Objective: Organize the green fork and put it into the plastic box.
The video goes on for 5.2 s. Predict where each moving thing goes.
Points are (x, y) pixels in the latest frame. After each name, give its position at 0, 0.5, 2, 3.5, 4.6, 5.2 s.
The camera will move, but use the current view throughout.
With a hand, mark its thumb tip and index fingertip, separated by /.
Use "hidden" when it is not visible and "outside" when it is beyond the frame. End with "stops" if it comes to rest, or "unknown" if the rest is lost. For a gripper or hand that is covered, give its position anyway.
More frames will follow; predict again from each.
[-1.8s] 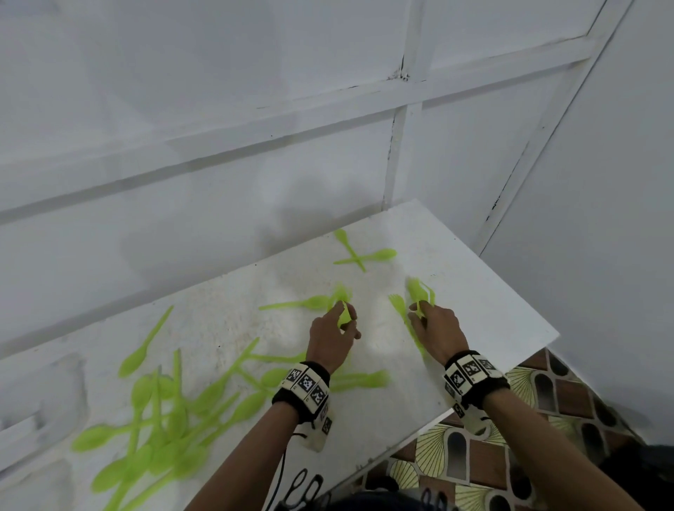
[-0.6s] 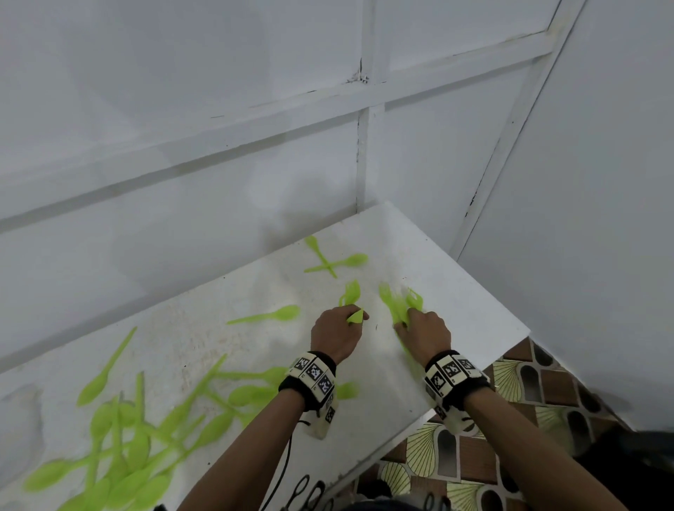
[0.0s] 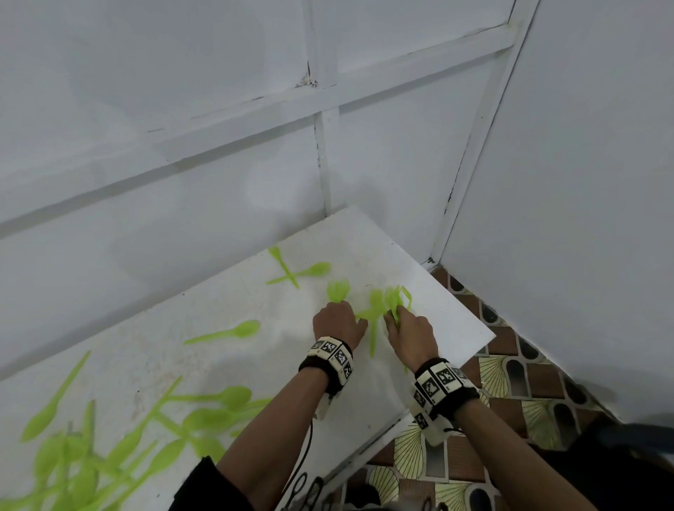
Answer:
bunch of green plastic forks: (339, 295) (354, 297) (189, 374) (213, 323) (132, 373) (72, 398)
bunch of green plastic cutlery: (395, 302) (406, 303) (258, 356) (276, 249) (212, 335) (130, 362)
green plastic fork: (282, 264) (282, 264) (282, 264) (268, 251) hidden hidden
left hand: (364, 317)/(343, 316) (370, 324)/(355, 321) (199, 373)/(219, 384) (221, 324)/(241, 332) (151, 377)/(147, 346) (101, 393)/(90, 368)
right hand: (388, 316)/(398, 328) (396, 312)/(398, 324) (267, 381)/(260, 383) (277, 263)/(286, 257) (210, 350)/(217, 356) (106, 381)/(142, 377)

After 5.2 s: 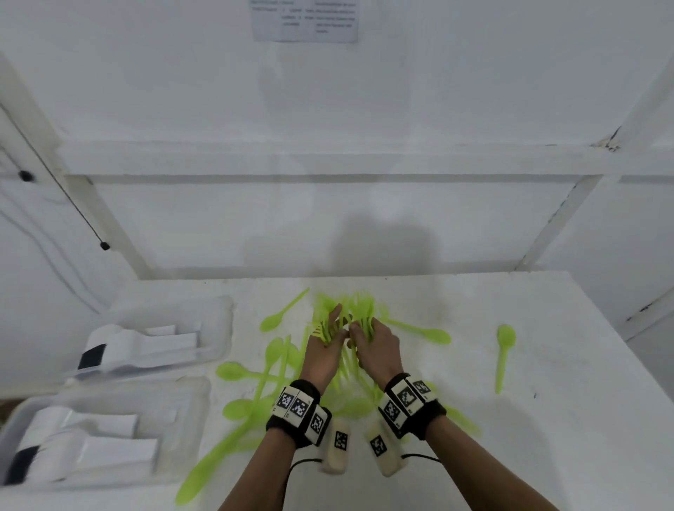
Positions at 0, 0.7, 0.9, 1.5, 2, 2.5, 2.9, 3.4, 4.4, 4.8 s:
bunch of green plastic forks: (324, 321) (323, 329) (322, 335) (321, 334) (301, 330) (298, 332) (305, 333) (305, 334) (306, 344) (309, 344)
bunch of green plastic cutlery: (362, 316) (368, 312) (358, 317) (358, 302) (355, 305) (349, 312) (358, 311) (347, 318) (355, 327) (352, 328)
left hand: (344, 329)/(343, 306) (336, 336)/(332, 312) (339, 339)/(340, 318) (340, 336)/(341, 351) (315, 333)/(317, 340) (316, 329)/(317, 328) (325, 329)/(318, 326) (331, 337)/(327, 335) (330, 342)/(326, 338) (332, 342)/(332, 341)
right hand: (351, 322)/(357, 332) (353, 317)/(357, 335) (346, 313)/(353, 330) (341, 305)/(351, 327) (349, 311)/(342, 322) (339, 318)/(334, 324) (344, 318)/(343, 319) (336, 325)/(339, 344) (338, 330)/(333, 336) (337, 331)/(332, 344)

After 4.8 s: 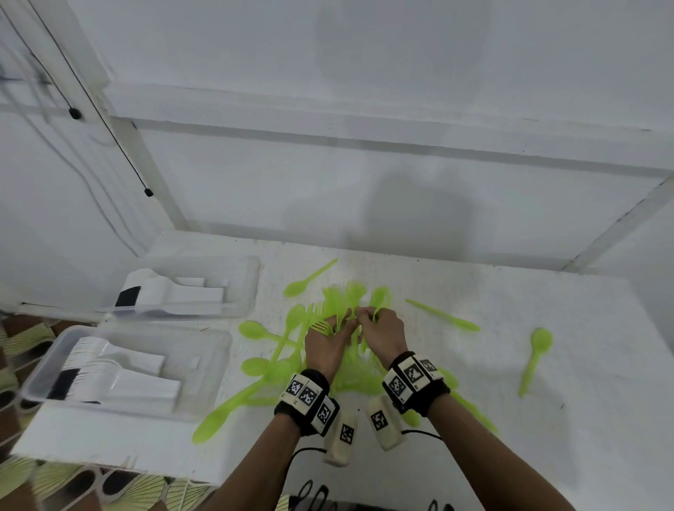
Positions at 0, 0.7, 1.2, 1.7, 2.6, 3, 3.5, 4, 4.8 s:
left hand: (354, 317)/(354, 317) (354, 316)/(354, 304) (363, 319)/(364, 308) (343, 318)/(341, 302) (360, 315)/(349, 302) (349, 317)/(344, 311) (358, 313)/(347, 299) (342, 319)/(346, 313) (347, 321)/(342, 304)
right hand: (360, 308)/(353, 320) (364, 292)/(361, 309) (364, 300)/(351, 311) (367, 306)/(369, 282) (363, 306)/(357, 304) (366, 300)/(370, 277) (361, 303)/(354, 304) (366, 294)/(369, 281) (357, 303)/(351, 319)

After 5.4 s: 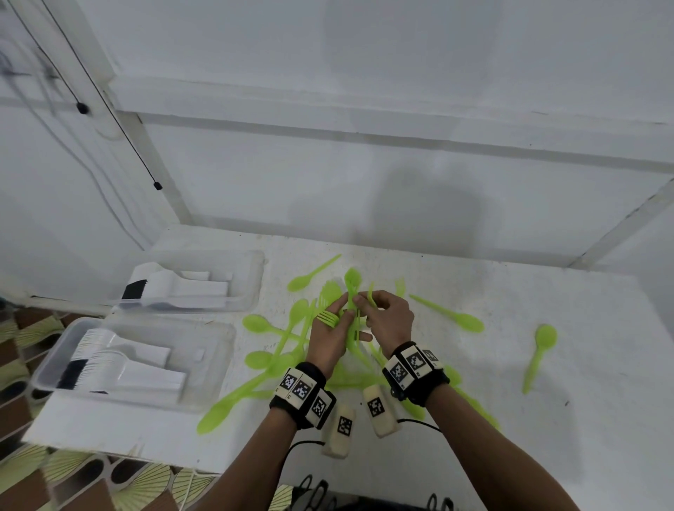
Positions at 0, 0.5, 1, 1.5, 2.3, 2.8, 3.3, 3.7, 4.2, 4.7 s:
bunch of green plastic cutlery: (377, 300) (383, 299) (380, 296) (365, 302) (354, 296) (356, 306) (380, 298) (377, 298) (374, 302) (371, 303)
left hand: (352, 310)/(348, 293) (351, 316)/(350, 306) (356, 316)/(347, 298) (358, 318)/(351, 302) (357, 313)/(342, 295) (351, 311)/(353, 296) (348, 313)/(359, 317) (361, 316)/(367, 325) (358, 314)/(357, 307) (353, 310)/(350, 307)
right hand: (357, 296)/(360, 297) (373, 298)/(358, 305) (369, 294)/(366, 302) (366, 301)/(358, 292) (361, 302)/(365, 299) (353, 293)/(359, 290) (379, 287)/(384, 279) (357, 279)/(376, 277) (357, 285)/(373, 281) (356, 293)/(368, 285)

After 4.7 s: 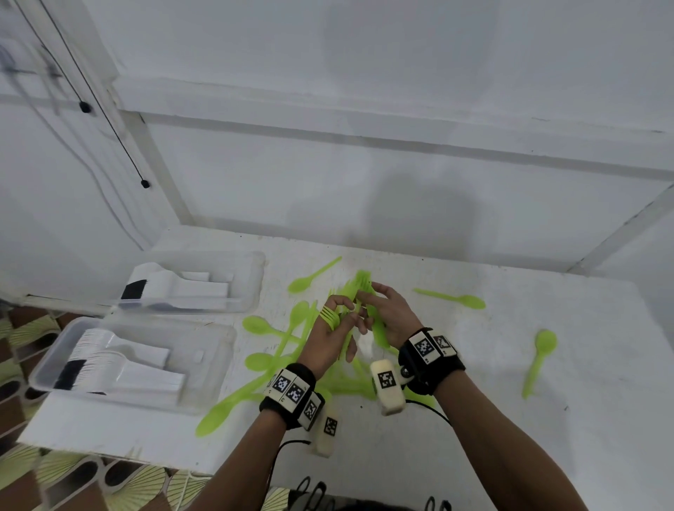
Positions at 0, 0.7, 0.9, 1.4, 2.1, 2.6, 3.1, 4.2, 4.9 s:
left hand: (354, 313)/(352, 310) (354, 316)/(355, 307) (354, 314)/(355, 313) (337, 307)/(341, 305) (353, 316)/(349, 317) (349, 315)/(353, 302) (349, 307)/(363, 322) (353, 309)/(349, 348) (337, 309)/(353, 315)
right hand: (357, 296)/(369, 288) (360, 298)/(373, 285) (365, 300)/(376, 285) (354, 307)/(365, 295) (353, 300)/(370, 292) (370, 291)/(390, 285) (356, 282)/(377, 276) (354, 289)/(370, 276) (357, 301)/(368, 291)

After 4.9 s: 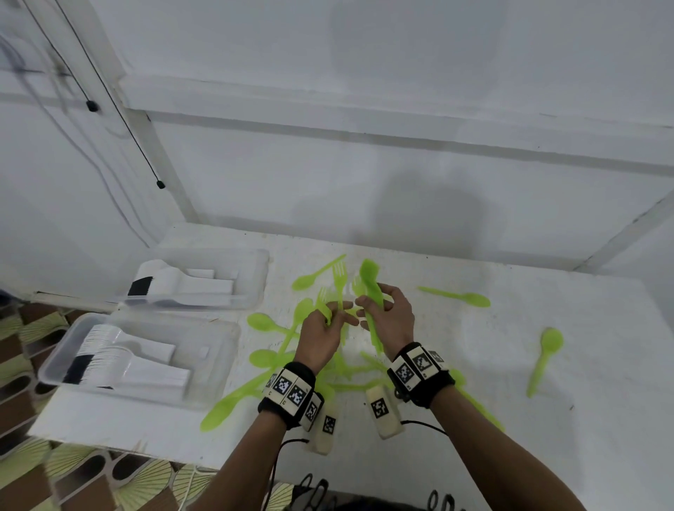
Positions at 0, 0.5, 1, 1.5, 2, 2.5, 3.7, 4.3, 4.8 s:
bunch of green plastic forks: (333, 306) (317, 303) (310, 303) (315, 301) (327, 297) (333, 310) (346, 309) (339, 320) (339, 322)
bunch of green plastic cutlery: (372, 300) (358, 303) (347, 315) (344, 313) (353, 336) (374, 315) (367, 311) (370, 312) (362, 318)
left hand: (341, 306)/(357, 312) (340, 297)/(347, 305) (327, 302)/(334, 306) (345, 299)/(335, 322) (348, 295)/(360, 296) (341, 310)/(353, 314) (353, 310)/(354, 302) (336, 292)/(341, 308) (336, 288)/(341, 297)
right hand: (361, 298)/(372, 288) (352, 302)/(351, 307) (342, 316)/(338, 324) (340, 324)/(342, 334) (343, 312)/(334, 325) (361, 301)/(358, 301) (357, 290)/(349, 302) (355, 288)/(350, 297) (349, 297)/(342, 311)

